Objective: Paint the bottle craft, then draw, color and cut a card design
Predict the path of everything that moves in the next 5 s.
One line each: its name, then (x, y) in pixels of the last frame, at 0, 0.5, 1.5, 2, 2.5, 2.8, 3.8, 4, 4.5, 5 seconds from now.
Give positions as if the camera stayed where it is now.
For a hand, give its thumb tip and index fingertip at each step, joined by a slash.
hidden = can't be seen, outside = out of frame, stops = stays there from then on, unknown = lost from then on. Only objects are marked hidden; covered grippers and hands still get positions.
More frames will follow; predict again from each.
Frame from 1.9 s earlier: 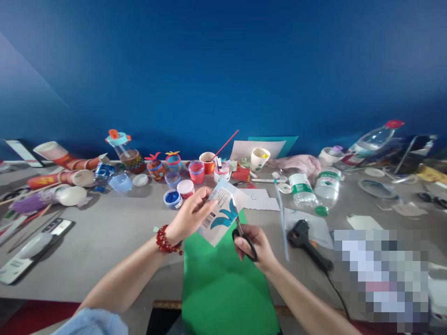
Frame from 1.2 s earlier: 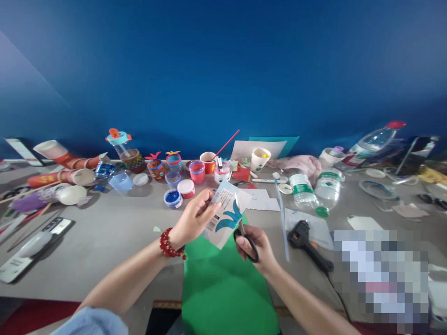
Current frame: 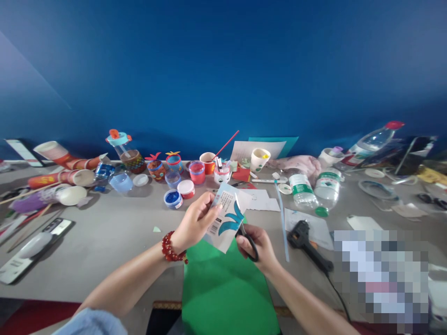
printed card with teal leaf design: (226, 218) (228, 220) (231, 220) (233, 222) (229, 217) (229, 216) (214, 230) (218, 229) (222, 212) (219, 212)
black-handled scissors: (242, 231) (244, 233) (245, 238) (247, 236) (244, 230) (243, 229) (251, 209) (253, 211) (261, 215) (256, 218)
left hand: (221, 205)/(216, 211) (224, 208)/(219, 213) (227, 209)/(222, 215) (227, 210)/(223, 215) (226, 205)/(222, 211) (226, 205)/(222, 210) (215, 222)/(210, 225) (215, 215)/(215, 214) (222, 226)/(221, 234) (216, 226)/(219, 228)
right hand: (237, 237)/(244, 247) (239, 239)/(242, 248) (242, 242)/(237, 246) (243, 238)/(238, 243) (239, 226)/(237, 239) (237, 223)/(238, 237) (237, 221)/(239, 220) (239, 222)/(244, 223) (243, 218)/(248, 222) (237, 227)/(244, 221)

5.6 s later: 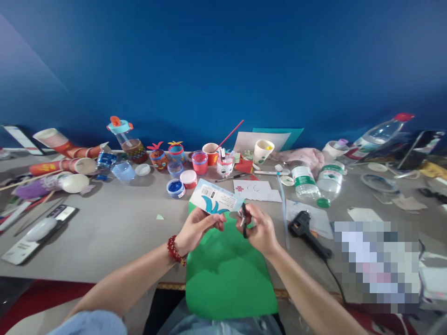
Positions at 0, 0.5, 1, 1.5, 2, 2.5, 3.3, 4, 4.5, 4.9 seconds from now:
printed card with teal leaf design: (216, 198) (206, 201) (191, 193) (203, 202) (204, 202) (204, 202) (211, 194) stops
black-handled scissors: (244, 213) (242, 218) (228, 230) (227, 228) (226, 228) (226, 227) (233, 221) stops
left hand: (219, 215)/(221, 213) (214, 208)/(212, 210) (199, 198)/(197, 198) (211, 206)/(212, 208) (213, 206)/(213, 206) (213, 206)/(213, 207) (206, 205)/(206, 207) stops
right hand: (241, 221)/(243, 219) (233, 225)/(237, 223) (224, 244)/(234, 246) (221, 238)/(231, 244) (220, 239)/(229, 244) (221, 236)/(231, 243) (228, 229)/(236, 240) (228, 232)/(239, 239) stops

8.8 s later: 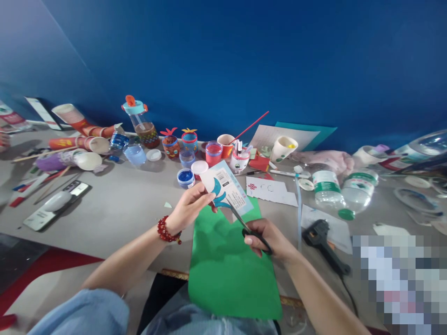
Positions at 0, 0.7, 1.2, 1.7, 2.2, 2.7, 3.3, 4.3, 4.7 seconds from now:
printed card with teal leaf design: (226, 189) (226, 190) (227, 191) (227, 191) (227, 193) (226, 194) (228, 199) stops
left hand: (215, 195)/(215, 198) (215, 196)/(216, 199) (216, 196)/(213, 201) (216, 195)/(212, 200) (216, 194)/(213, 200) (215, 193)/(212, 200) (218, 197)/(213, 204) stops
right hand: (244, 240)/(256, 245) (242, 240)/(257, 244) (241, 242)/(258, 244) (241, 241)/(261, 243) (239, 242)/(256, 249) (240, 241)/(254, 256) stops

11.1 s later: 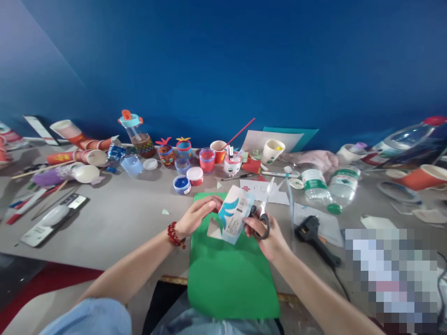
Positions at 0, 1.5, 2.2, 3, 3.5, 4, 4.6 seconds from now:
printed card with teal leaf design: (234, 215) (230, 204) (229, 203) (229, 206) (231, 209) (229, 207) (232, 210)
black-handled scissors: (261, 214) (249, 235) (247, 232) (244, 231) stops
left hand: (214, 203)/(218, 210) (220, 212)/(216, 218) (218, 211)/(213, 218) (224, 214)/(213, 230) (225, 217)/(212, 233) (224, 215)/(212, 232) (225, 219)/(213, 236)
right hand: (244, 218)/(251, 223) (243, 245)/(257, 255) (241, 242)/(259, 252) (239, 242)/(256, 251) (238, 242)/(252, 249) (238, 239)/(253, 244) (238, 241)/(249, 245)

